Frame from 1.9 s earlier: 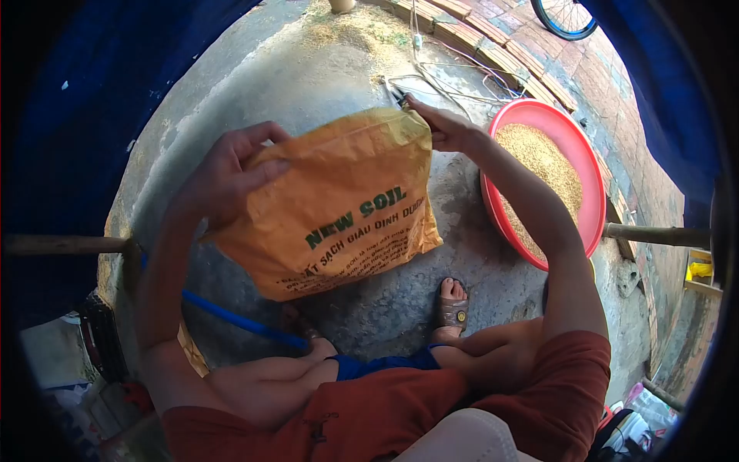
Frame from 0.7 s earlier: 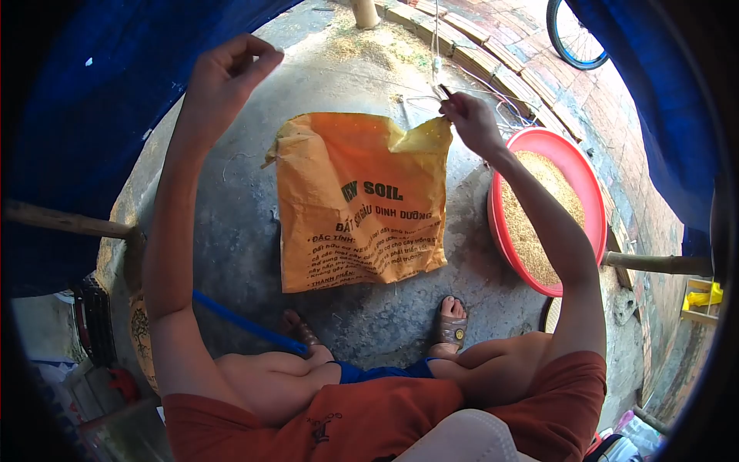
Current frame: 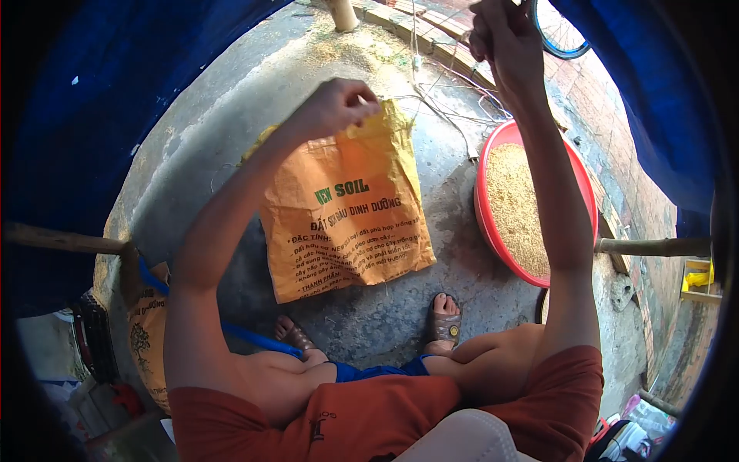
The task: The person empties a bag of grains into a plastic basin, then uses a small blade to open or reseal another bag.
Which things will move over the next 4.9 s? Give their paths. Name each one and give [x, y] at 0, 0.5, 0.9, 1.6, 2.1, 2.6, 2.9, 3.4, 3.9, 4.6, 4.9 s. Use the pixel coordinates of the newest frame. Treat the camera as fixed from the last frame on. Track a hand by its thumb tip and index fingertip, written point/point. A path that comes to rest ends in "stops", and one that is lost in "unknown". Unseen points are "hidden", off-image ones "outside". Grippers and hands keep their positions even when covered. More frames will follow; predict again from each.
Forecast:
orange woven soil sack: [344, 208] [344, 208] [344, 208] [344, 208] [344, 208] [344, 208] [344, 208] [344, 208] [345, 208] [340, 135] [365, 140]
small red-handled thread snips: [425, 62] [410, 43] [294, 112] [256, 137] [248, 168] [261, 164] [261, 168] [338, 113] [424, 163] [414, 146] hidden
thin white stitching thread: hidden [149, 164] [181, 190] [194, 187] [208, 162] [212, 163] [217, 157] hidden hidden hidden hidden
left hand: [376, 107]/[372, 107] [62, 122]/[89, 103] [168, 188]/[170, 148] [200, 151]/[207, 165] [181, 124]/[199, 141] [185, 118]/[204, 135] [187, 105]/[208, 121] [138, 172]/[122, 161] [303, 202]/[305, 194] [329, 97]/[337, 96] [362, 102]/[365, 88]
right hand: outside/[481, 13] [403, 59]/[393, 67] [292, 135]/[297, 146] [261, 145]/[268, 171] [251, 179]/[276, 173] [266, 174]/[297, 170] [267, 175]/[293, 163] [343, 127]/[366, 124] [411, 157]/[412, 162] [395, 177]/[378, 125] [371, 149]/[373, 151]

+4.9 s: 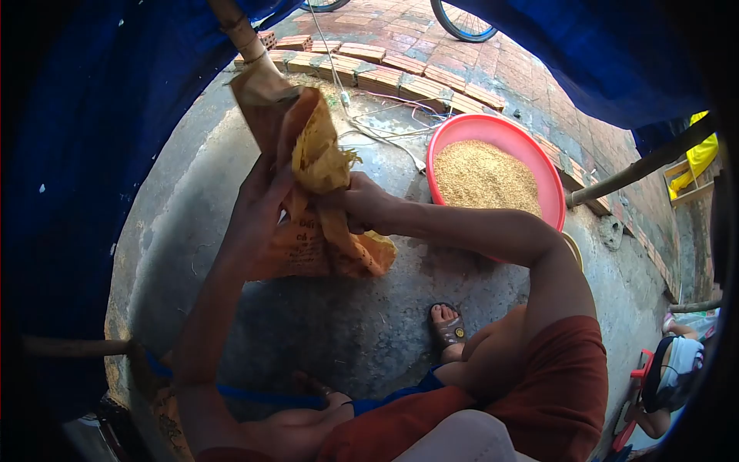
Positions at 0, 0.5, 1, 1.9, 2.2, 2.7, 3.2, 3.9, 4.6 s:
orange woven soil sack: [312, 191] [339, 201] [355, 195] [450, 143] [477, 139] [469, 160] [485, 154] [564, 118] [555, 126]
left hand: [290, 165]/[292, 149] [271, 287]/[241, 256] [291, 235]/[290, 233] [449, 78]/[453, 92] [477, 89]/[471, 103] [452, 163]/[437, 105] [431, 158]/[432, 163] [553, 42]/[550, 43] [535, 88]/[516, 52]
right hand: [314, 200]/[318, 200] [394, 153]/[398, 160] [407, 159]/[409, 165] [522, 164]/[520, 173] [483, 154]/[486, 136] [500, 136]/[501, 131] [534, 116]/[540, 122] [630, 97]/[620, 99] [610, 83]/[629, 66]

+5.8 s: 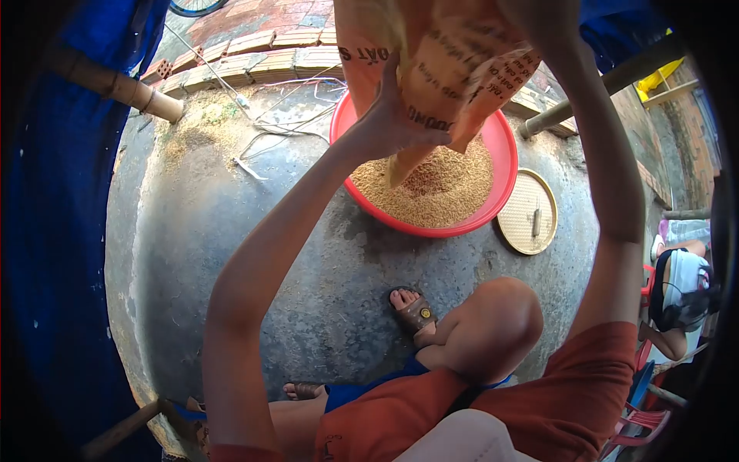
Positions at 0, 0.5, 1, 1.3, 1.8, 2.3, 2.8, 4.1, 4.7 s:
orange woven soil sack: [439, 69] [374, 89] [298, 124] [245, 110] [169, 226] [157, 317] [157, 317] [185, 271] [168, 264]
small red-handled thread snips: hidden hidden hidden hidden [294, 2] [251, 49] hidden [260, 209] [229, 144]

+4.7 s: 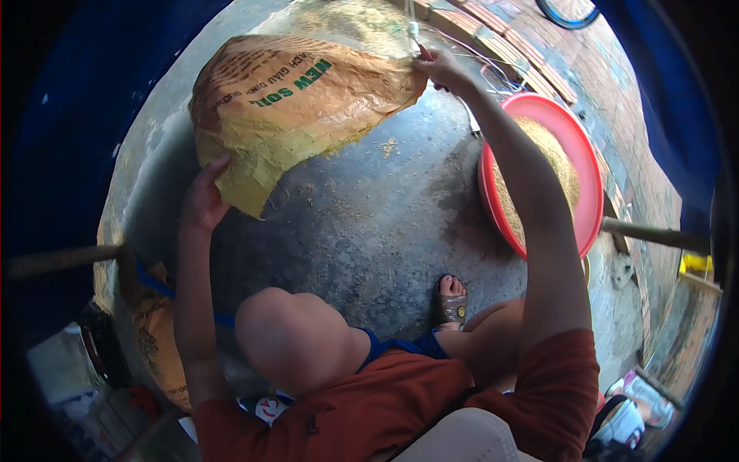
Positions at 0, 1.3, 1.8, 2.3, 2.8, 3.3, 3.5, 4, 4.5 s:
orange woven soil sack: [294, 104] [497, 103] [628, 162] [660, 195] [658, 183] [648, 162] [638, 133] [352, 89] [234, 145]
small red-handled thread snips: [424, 53] hidden hidden hidden hidden hidden hidden [520, 11] [356, 98]
left hand: [229, 151]/[243, 139] [414, 143]/[407, 136] [575, 70]/[562, 63] [646, 88]/[637, 75] [630, 84]/[621, 75] [605, 66]/[594, 61] [565, 22]/[557, 20] [224, 68]/[237, 59] [210, 191]/[216, 185]
right hand: [418, 58]/[422, 64] [564, 95]/[558, 78] [689, 191]/[687, 177] [684, 232]/[683, 226] [688, 218]/[689, 215] [692, 202]/[694, 196] [692, 178]/[688, 174] [501, 12]/[491, 9] [349, 114]/[349, 110]

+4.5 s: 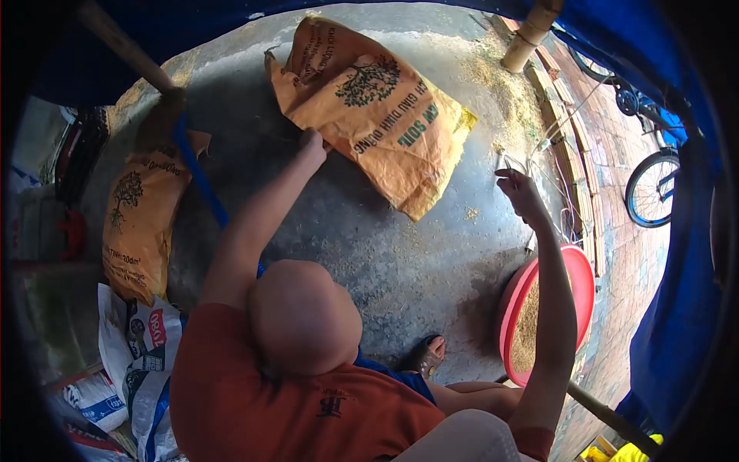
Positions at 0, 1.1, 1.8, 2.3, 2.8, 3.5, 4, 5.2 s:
orange woven soil sack: [375, 110] [346, 88] [372, 95] [378, 109] [378, 176] [460, 123] hidden [573, 272]
small red-handled thread snips: [512, 176] [391, 168] [425, 181] [433, 165] hidden hidden hidden [458, 201]
broom with blue handle: [202, 185] [212, 200] [228, 159] stops
left hand: [316, 123]/[323, 122] [225, 187]/[213, 186] [259, 136]/[242, 131] [314, 111]/[321, 108] [295, 152]/[307, 150] [426, 95]/[448, 94] unknown
right hand: [501, 183]/[498, 178] [377, 168]/[375, 173] [411, 179]/[416, 172] [426, 167]/[424, 163] [421, 170]/[449, 157] [495, 134]/[498, 117] unknown

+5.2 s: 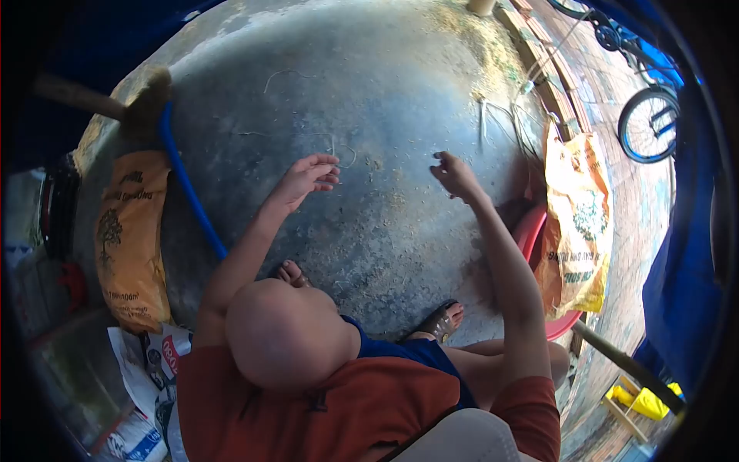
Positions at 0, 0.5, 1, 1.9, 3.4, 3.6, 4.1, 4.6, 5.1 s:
orange woven soil sack: [129, 237] [129, 237] [123, 244] [43, 264] [373, 168] [370, 171] [372, 155] [327, 146] [343, 141]
small red-handled thread snips: [443, 162] [399, 171] [374, 166] [374, 160] [484, 165] [447, 171] [448, 184] [378, 247] [454, 209]
left hand: [329, 166]/[338, 163] [196, 177]/[178, 157] [155, 192]/[149, 184] unknown
right hand: [434, 168]/[440, 158] [384, 171]/[377, 169] [358, 162]/[352, 161] [356, 162]/[350, 158] [480, 150]/[479, 143] [436, 163]/[454, 160] [437, 166]/[436, 175] [356, 225]/[354, 226] [460, 185]/[445, 195]

